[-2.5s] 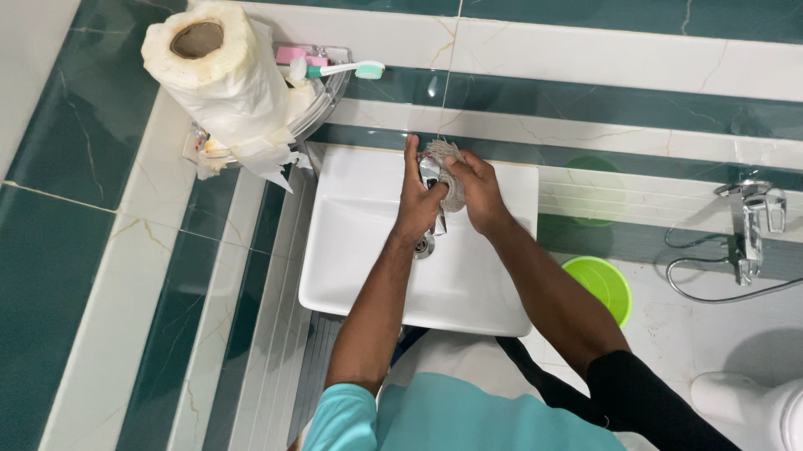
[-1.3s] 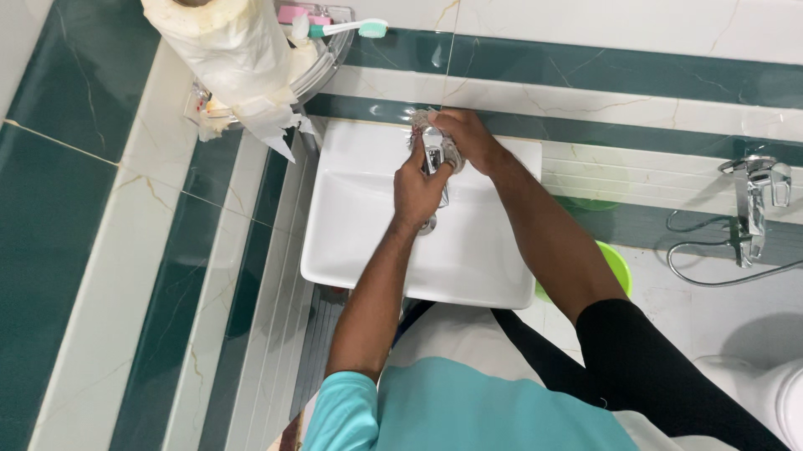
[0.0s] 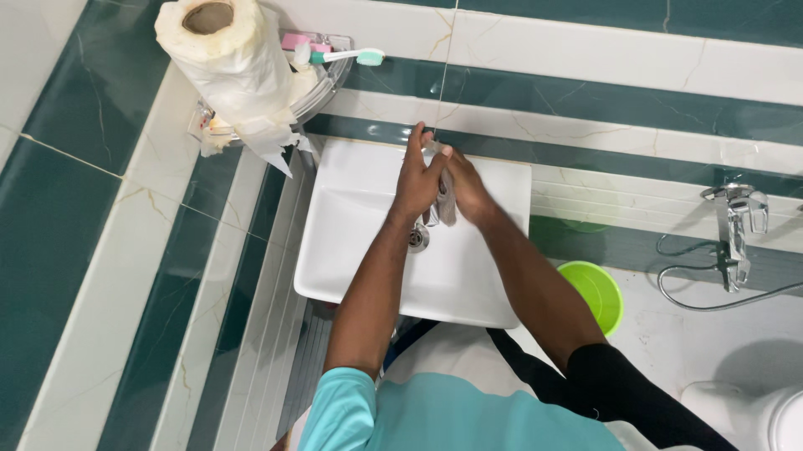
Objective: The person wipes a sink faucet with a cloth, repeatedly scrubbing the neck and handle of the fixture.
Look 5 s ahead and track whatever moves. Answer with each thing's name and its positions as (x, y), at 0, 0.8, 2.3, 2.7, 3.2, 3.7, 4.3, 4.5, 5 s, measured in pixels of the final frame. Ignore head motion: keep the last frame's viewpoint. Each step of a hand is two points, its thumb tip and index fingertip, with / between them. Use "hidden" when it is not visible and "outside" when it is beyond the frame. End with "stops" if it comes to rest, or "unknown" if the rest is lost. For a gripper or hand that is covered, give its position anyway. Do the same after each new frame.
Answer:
gray frayed cloth: (444, 185) (449, 194) (451, 197) (449, 188) (445, 197) (417, 152) (433, 209) (434, 197) (431, 191)
left hand: (445, 147)/(420, 123) (449, 158)/(432, 166) (442, 160)/(435, 163) (453, 162)/(455, 159) (447, 154)/(447, 153) (413, 151)/(430, 145) (428, 152)/(437, 160) (430, 150)/(439, 162) (415, 143)/(437, 151)
right hand: (440, 153)/(430, 155) (448, 186)/(438, 164) (446, 213)/(441, 196) (420, 234)/(420, 202) (440, 232)/(438, 209) (416, 173)/(421, 142) (427, 255)/(421, 221) (421, 233)/(422, 191) (419, 233)/(422, 186)

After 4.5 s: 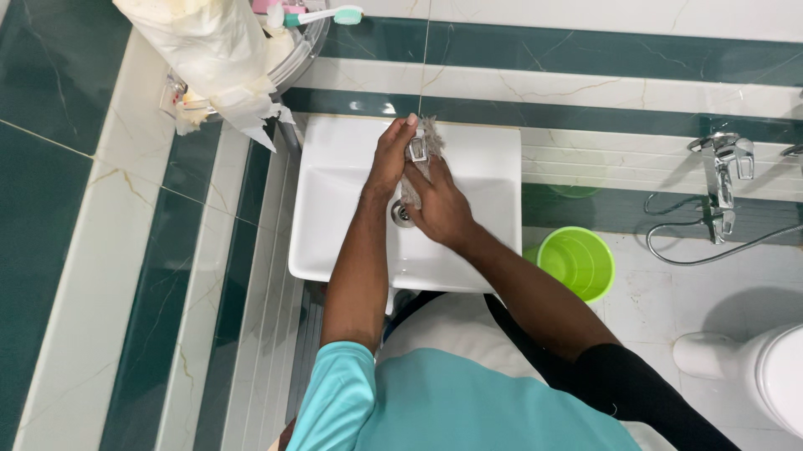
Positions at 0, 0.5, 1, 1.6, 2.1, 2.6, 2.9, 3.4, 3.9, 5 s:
gray frayed cloth: (420, 167) (417, 160) (419, 180) (450, 155) (421, 135) (431, 145) (433, 137) (435, 135) (422, 194) (425, 187)
left hand: (413, 117)/(423, 130) (397, 110)/(420, 119) (412, 121)/(422, 133) (397, 114)/(411, 117) (380, 112)/(396, 106) (381, 114)/(371, 96) (425, 101)/(426, 86) (428, 108)/(414, 79) (433, 113)/(427, 105) (437, 103)/(427, 112)
right hand: (410, 205)/(408, 161) (408, 205)/(408, 155) (412, 220)/(405, 173) (439, 184)/(445, 150) (406, 174)/(410, 131) (431, 127)/(412, 127) (438, 99)/(412, 102) (440, 108)/(409, 112) (435, 164)/(427, 154) (435, 155)/(418, 155)

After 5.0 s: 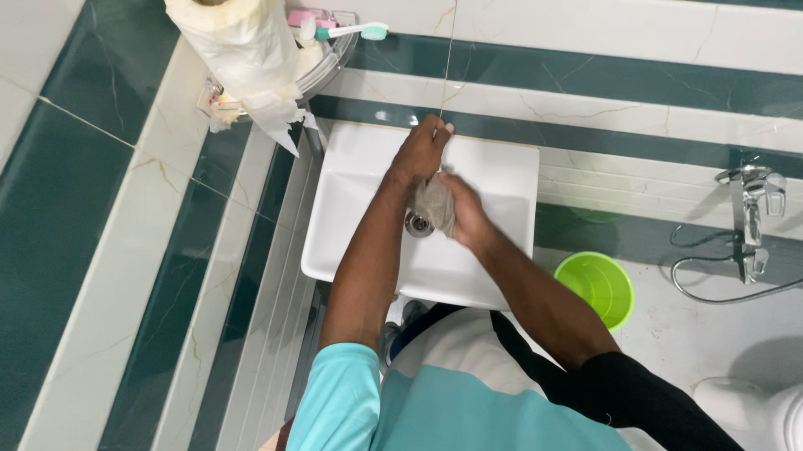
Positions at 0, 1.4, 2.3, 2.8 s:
gray frayed cloth: (434, 203) (431, 189) (440, 201) (481, 177)
left hand: (451, 124)/(441, 132) (412, 177)/(409, 170) (438, 197)/(434, 183) (395, 175)/(396, 164)
right hand: (446, 173)/(430, 171) (449, 214)/(445, 170) (460, 235)/(447, 187) (495, 170)/(487, 159)

